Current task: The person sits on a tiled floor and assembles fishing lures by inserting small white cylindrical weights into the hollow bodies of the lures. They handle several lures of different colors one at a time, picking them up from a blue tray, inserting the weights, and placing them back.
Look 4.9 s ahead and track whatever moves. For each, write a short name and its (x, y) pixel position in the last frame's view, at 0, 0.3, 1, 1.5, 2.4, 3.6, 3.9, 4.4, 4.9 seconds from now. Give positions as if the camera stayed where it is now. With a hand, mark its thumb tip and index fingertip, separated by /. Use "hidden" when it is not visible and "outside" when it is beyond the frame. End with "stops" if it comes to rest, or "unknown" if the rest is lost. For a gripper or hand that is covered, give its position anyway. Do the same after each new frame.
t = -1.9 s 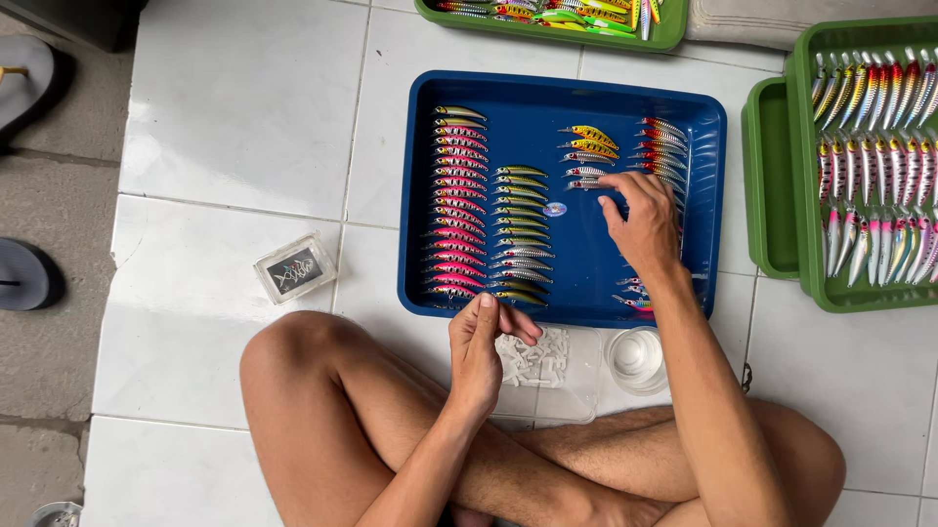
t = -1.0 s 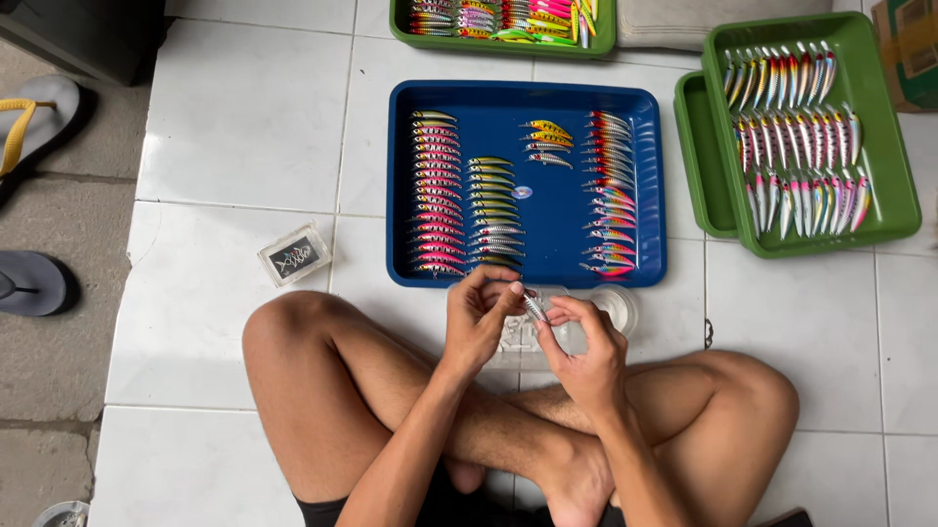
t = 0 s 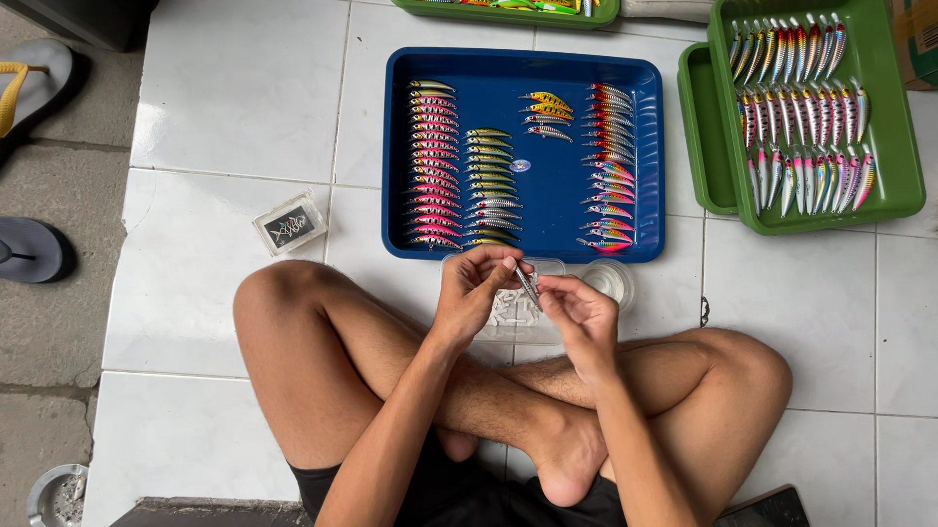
right hand: (542, 295)/(539, 279) (554, 290)/(546, 278) (540, 293)/(539, 280) (529, 298)/(536, 282) (532, 301)/(536, 272) (525, 302)/(520, 290) (527, 301)/(529, 294) (528, 302)/(533, 296) (536, 299)/(534, 274)

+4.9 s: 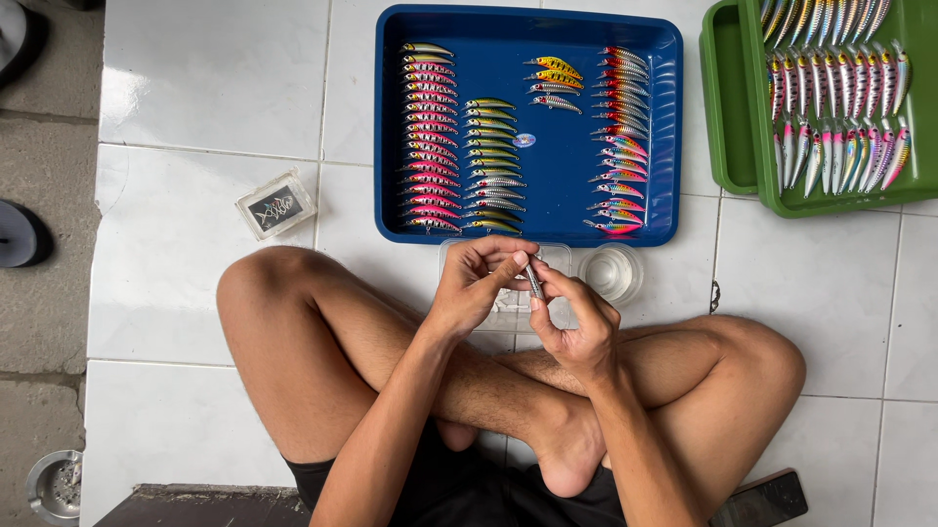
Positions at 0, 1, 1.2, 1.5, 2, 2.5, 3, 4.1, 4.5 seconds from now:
right hand: (541, 292)/(539, 265) (538, 290)/(534, 264) (535, 296)/(541, 278) (535, 287)/(527, 267) (538, 285)/(534, 265) (536, 295)/(540, 291) (538, 297)/(551, 297) (537, 290)/(538, 287) (538, 282)/(535, 281)

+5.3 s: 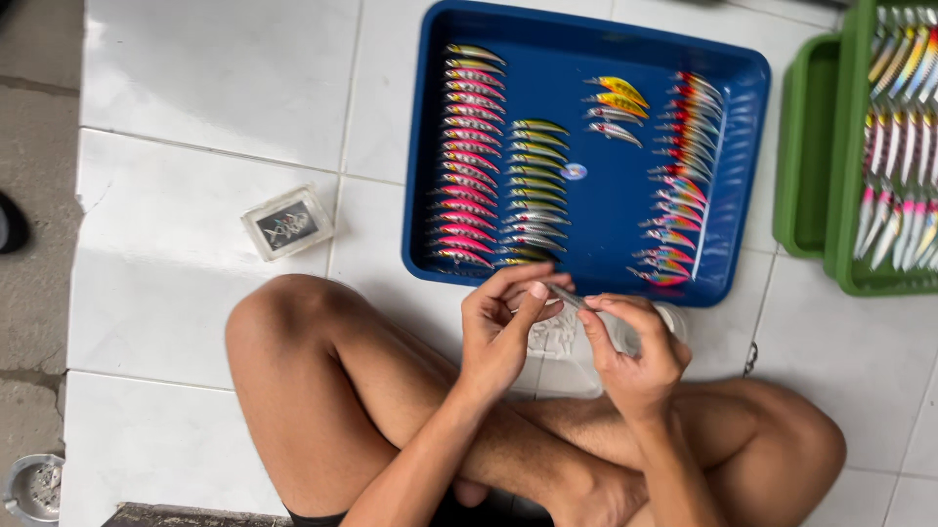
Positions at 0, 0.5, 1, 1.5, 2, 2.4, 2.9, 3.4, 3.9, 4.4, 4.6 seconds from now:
silver striped fishing lure: (567, 297) (536, 104) (535, 113) (539, 114) stops
silver striped fishing lure: (614, 132) hidden hidden hidden (609, 135) (605, 250) (579, 360) (577, 357) (562, 347) (571, 342) (569, 337)
left hand: (546, 285)/(554, 264) (531, 272)/(545, 298) (523, 270)/(555, 321) (528, 273)/(564, 315) (533, 269)/(561, 300) (549, 274)/(548, 254) (580, 323)/(577, 297) (571, 313)/(571, 296) (563, 316)/(569, 301) (574, 318)/(574, 301) (572, 315)/(573, 298)
right hand: (580, 303)/(600, 304) (555, 107)/(554, 108) (551, 114)/(548, 101) (560, 118)/(554, 98) (621, 148)/(623, 124) (613, 265)/(633, 244) (579, 371)/(585, 361) (574, 378)/(588, 354) (568, 360)/(567, 359) (568, 370)/(574, 343) (569, 363)/(569, 338)

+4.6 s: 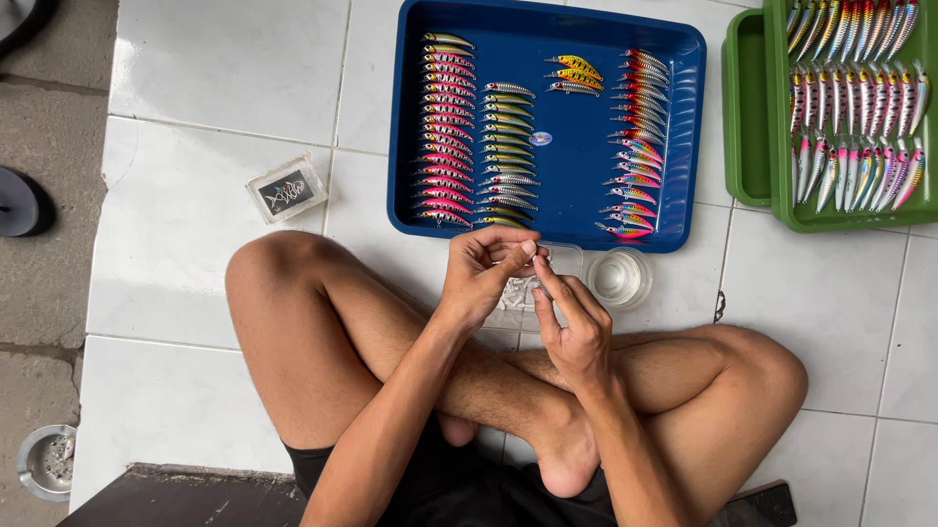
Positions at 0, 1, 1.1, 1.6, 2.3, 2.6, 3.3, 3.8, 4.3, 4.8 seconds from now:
silver striped fishing lure: (535, 261) (541, 264) (545, 271) (541, 258) (547, 271) (541, 263) (543, 267) (547, 272) (551, 270) (538, 258)
right hand: (537, 286)/(534, 257) (547, 279)/(544, 257) (546, 280)/(546, 254) (544, 272)/(543, 248) (549, 282)/(562, 260) (547, 277)/(542, 269) (545, 282)/(546, 280) (547, 288)/(555, 292) (549, 275)/(570, 270) (542, 275)/(536, 259)

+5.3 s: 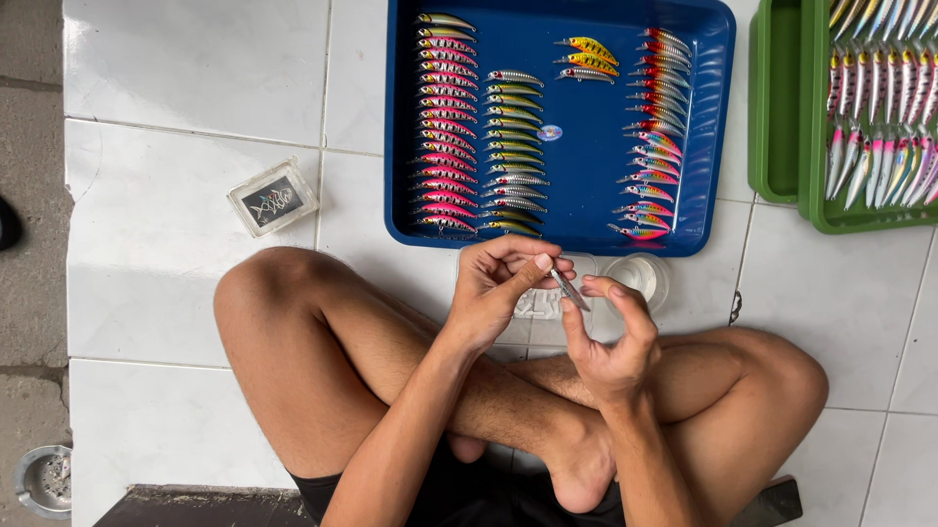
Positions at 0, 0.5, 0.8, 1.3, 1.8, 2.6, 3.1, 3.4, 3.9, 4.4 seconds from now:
silver striped fishing lure: (569, 288) (539, 86) (517, 59) stops
silver striped fishing lure: (586, 75) (586, 75) (586, 75) (586, 75) (586, 75) (568, 117) (586, 128) (561, 280) (555, 292) (555, 290)
left hand: (554, 257)/(562, 248) (486, 213)/(504, 217) (530, 229)/(539, 234) (520, 224)/(540, 259) (524, 223)/(553, 261) (509, 213)/(525, 233) (487, 214)/(501, 224) (552, 253)/(553, 239) (552, 264)/(557, 253) (547, 260)/(553, 249)
right hand: (568, 296)/(612, 283) (545, 86)/(550, 75) (524, 57)/(520, 37) (531, 68)/(517, 44) (598, 43)/(595, 19) (584, 137)/(586, 110) (591, 148)/(608, 121) (564, 306)/(579, 292) (558, 316)/(555, 298) (578, 309)/(566, 287)

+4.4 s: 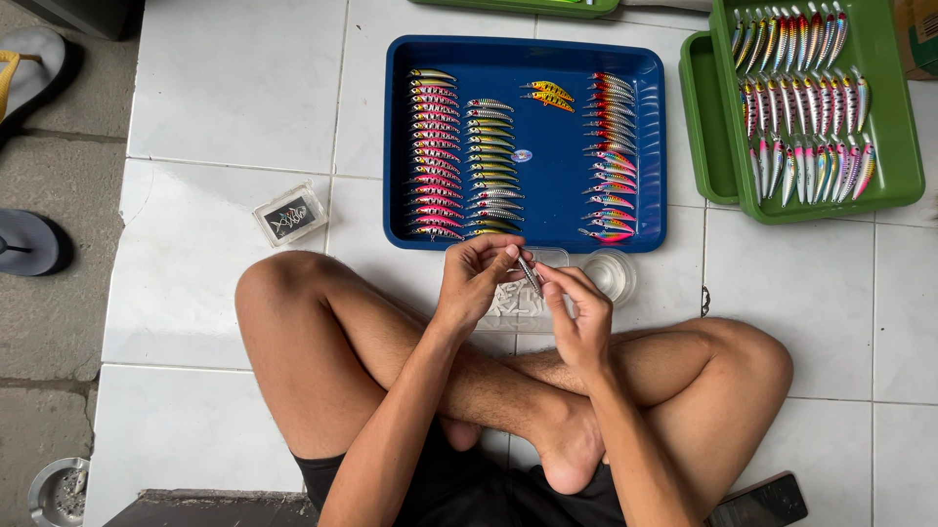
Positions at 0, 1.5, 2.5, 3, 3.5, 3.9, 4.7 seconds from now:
right hand: (546, 281)/(534, 263) (526, 285)/(526, 254) (528, 279)/(532, 256) (529, 280)/(520, 269) (539, 284)/(543, 271) (535, 283)/(530, 261) (543, 286)/(553, 262)

